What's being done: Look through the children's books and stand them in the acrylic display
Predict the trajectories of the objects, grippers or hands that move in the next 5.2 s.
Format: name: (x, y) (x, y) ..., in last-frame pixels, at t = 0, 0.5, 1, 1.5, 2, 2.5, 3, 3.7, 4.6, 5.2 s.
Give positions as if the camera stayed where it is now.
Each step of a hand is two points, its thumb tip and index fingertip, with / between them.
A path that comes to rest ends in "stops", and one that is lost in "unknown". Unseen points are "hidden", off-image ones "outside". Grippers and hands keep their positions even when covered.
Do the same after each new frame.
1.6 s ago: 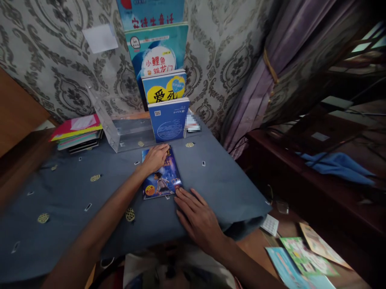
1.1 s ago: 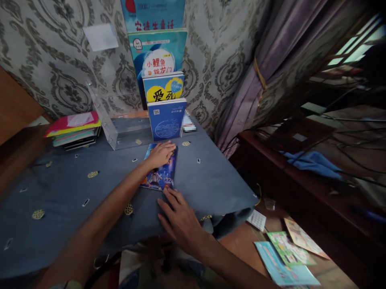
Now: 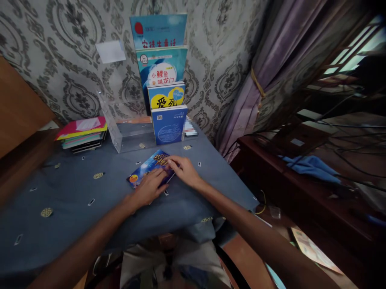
left hand: (167, 184)/(170, 177) (161, 179)/(166, 171) (168, 172)/(165, 170) (168, 171)/(166, 170) (154, 169)/(155, 166) (148, 185)/(146, 180) (164, 182)/(165, 179) (159, 187)/(159, 184) (162, 154)/(166, 150) (160, 168)/(162, 159)
right hand: (166, 161)/(160, 163) (168, 153)/(161, 151) (173, 152)/(167, 151) (172, 153)/(167, 152) (169, 165)/(165, 158) (167, 166)/(163, 160) (168, 160)/(167, 159) (163, 166)/(162, 158) (164, 169)/(164, 147) (163, 174)/(162, 157)

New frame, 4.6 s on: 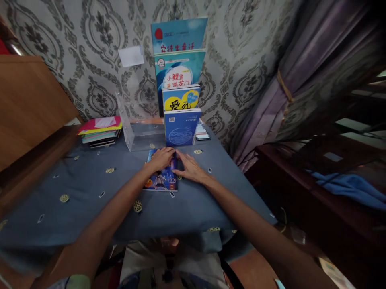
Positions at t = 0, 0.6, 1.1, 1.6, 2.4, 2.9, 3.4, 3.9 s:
dark blue book with gold title: (162, 169) (161, 170) (161, 170) (161, 168) (170, 161) (180, 133) (182, 108) (183, 123)
left hand: (171, 156)/(175, 152) (168, 169)/(171, 161) (157, 163)/(153, 155) (155, 161)/(153, 154) (162, 155)/(159, 145) (166, 132)/(167, 128) (168, 112)/(167, 107) (170, 125)/(169, 123)
right hand: (172, 171)/(174, 149) (171, 176)/(171, 159) (170, 190)/(172, 164) (171, 190)/(173, 162) (181, 166)/(181, 156) (191, 138)/(191, 129) (194, 117)/(195, 107) (193, 130)/(193, 124)

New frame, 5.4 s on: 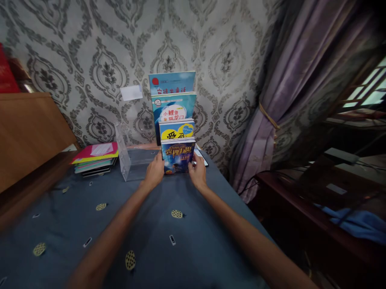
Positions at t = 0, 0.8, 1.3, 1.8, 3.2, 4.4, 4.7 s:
thin pink book: (97, 150) (97, 150) (97, 150) (98, 152) (94, 158) (95, 206) (115, 212)
left hand: (164, 162)/(165, 152) (161, 200)/(165, 197) (106, 159)/(106, 156) (117, 160)/(110, 153) (97, 167)/(103, 157) (98, 227)/(104, 209) (129, 232)/(127, 213)
right hand: (190, 163)/(192, 151) (161, 198)/(157, 193) (160, 197)/(157, 195) (160, 196)/(158, 197) (160, 198)/(156, 198) (159, 199)/(156, 200) (158, 198)/(155, 197)

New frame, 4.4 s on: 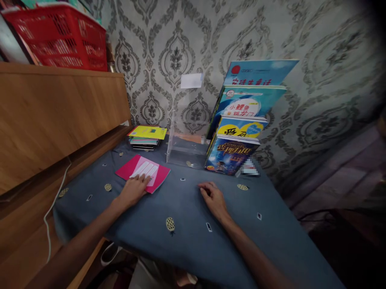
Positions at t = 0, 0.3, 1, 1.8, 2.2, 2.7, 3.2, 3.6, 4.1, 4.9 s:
thin pink book: (143, 173) (159, 183) (205, 208) (201, 200) (203, 200) (206, 201) (205, 201) (203, 200) (200, 202) (199, 199)
left hand: (145, 189)/(150, 178) (170, 203)/(169, 188) (191, 197)/(190, 188) (186, 189)/(184, 181) (184, 188)/(184, 181) (185, 189)/(188, 182) (187, 187)/(191, 183) (173, 179)/(180, 173) (171, 180)/(180, 169) (172, 176)/(175, 161)
right hand: (201, 188)/(196, 188) (201, 187)/(197, 184) (202, 194)/(198, 188) (191, 191)/(186, 183) (195, 196)/(193, 184) (219, 194)/(217, 184) (219, 194)/(217, 184) (218, 194)/(217, 185) (180, 223)/(171, 214) (177, 184)/(174, 180)

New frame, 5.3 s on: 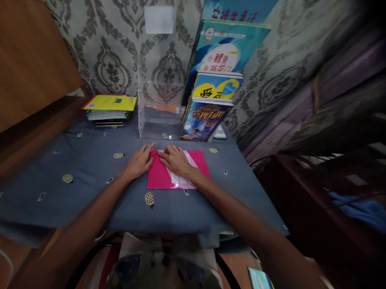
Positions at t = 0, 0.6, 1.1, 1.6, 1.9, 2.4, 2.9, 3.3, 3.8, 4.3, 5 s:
thin pink book: (178, 169) (180, 169) (181, 168) (180, 168) (180, 168) (180, 168) (174, 177) (175, 173) stops
left hand: (153, 157)/(157, 144) (157, 159)/(162, 155) (214, 193)/(219, 189) (204, 162)/(208, 158) (203, 162)/(206, 158) (162, 162)/(166, 154) (173, 157)/(177, 152) (180, 160)/(184, 155) (157, 158)/(161, 150) (158, 157)/(159, 150) (191, 172)/(196, 165)
right hand: (160, 158)/(158, 154) (204, 155)/(197, 152) (205, 154)/(197, 151) (210, 150)/(203, 144) (206, 153)/(200, 147) (200, 159)/(197, 151) (205, 195)/(203, 186) (198, 210)/(196, 204) (152, 154)/(149, 146) (179, 154)/(176, 146) (187, 147)/(180, 142)

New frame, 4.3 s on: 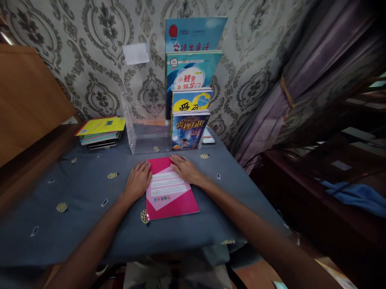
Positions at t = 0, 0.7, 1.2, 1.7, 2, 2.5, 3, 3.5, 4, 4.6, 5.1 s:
thin pink book: (169, 186) (168, 186) (169, 187) (160, 181) (161, 181) (162, 182) (162, 182) (162, 179) (159, 182) stops
left hand: (150, 172)/(152, 165) (183, 183)/(188, 174) (195, 221)/(201, 209) (179, 194)/(175, 186) (187, 193)/(183, 187) (185, 187)/(181, 188) (185, 186)/(181, 189) (168, 190)/(169, 184) (154, 223)/(156, 192) (154, 220)/(153, 206) (154, 215)/(150, 214)
right hand: (170, 166)/(167, 159) (176, 158)/(170, 154) (175, 166)/(172, 158) (194, 173)/(187, 171) (194, 172)/(188, 175) (197, 171)/(188, 171) (197, 172)/(190, 178) (187, 192)/(183, 186) (188, 173)/(181, 171) (175, 196)/(164, 192) (166, 215)/(152, 200)

